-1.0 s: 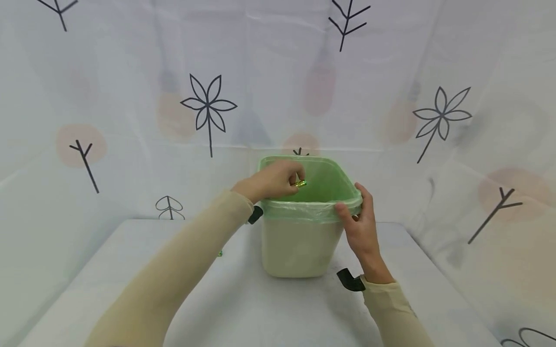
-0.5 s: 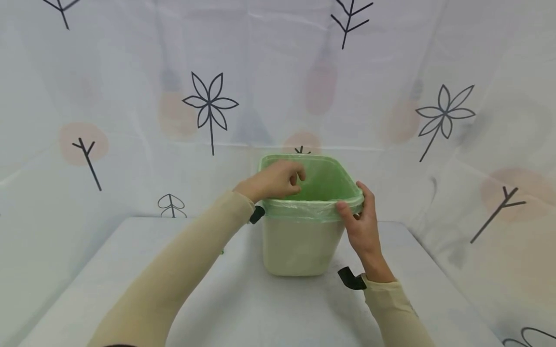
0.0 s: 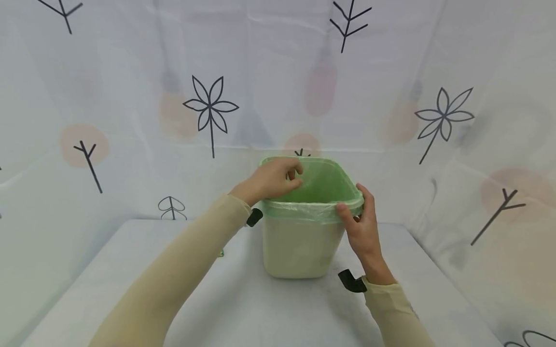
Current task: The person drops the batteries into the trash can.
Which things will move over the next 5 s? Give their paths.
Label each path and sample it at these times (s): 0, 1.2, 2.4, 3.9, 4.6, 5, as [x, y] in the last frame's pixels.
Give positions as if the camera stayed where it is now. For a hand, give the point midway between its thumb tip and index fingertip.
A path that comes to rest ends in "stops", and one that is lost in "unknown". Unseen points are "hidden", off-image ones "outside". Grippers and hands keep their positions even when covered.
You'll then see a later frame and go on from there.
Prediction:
green and gold battery: [221, 255] [221, 255] [216, 255] [221, 264] [220, 236] [229, 202]
left hand: [309, 178] [235, 233] [226, 258] [230, 267] [228, 239] [237, 205]

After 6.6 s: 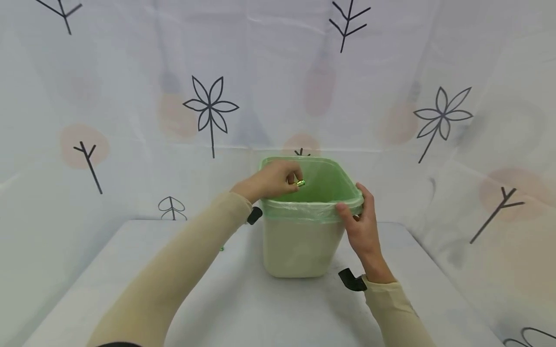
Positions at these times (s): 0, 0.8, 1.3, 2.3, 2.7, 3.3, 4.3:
left hand: [308, 185] [308, 187] [278, 175] [238, 239] [231, 246] [228, 252] [226, 251]

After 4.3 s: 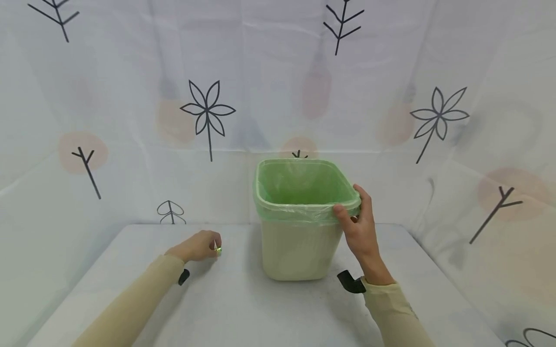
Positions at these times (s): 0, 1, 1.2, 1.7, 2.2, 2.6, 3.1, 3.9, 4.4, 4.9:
green and gold battery: [217, 250] [230, 205] [236, 194] [255, 172] [280, 161] [302, 167] [302, 176] [299, 189] [295, 195] hidden
left hand: [225, 254] [238, 207] [244, 197] [262, 174] [289, 163] [310, 170] [311, 178] [307, 190] [303, 196] [306, 195]

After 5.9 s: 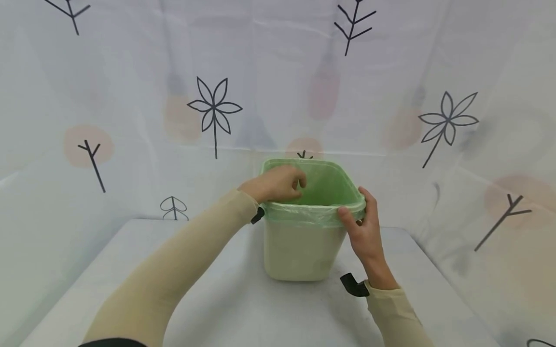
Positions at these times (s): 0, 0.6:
left hand: [311, 191] [265, 180]
right hand: [359, 199] [370, 198]

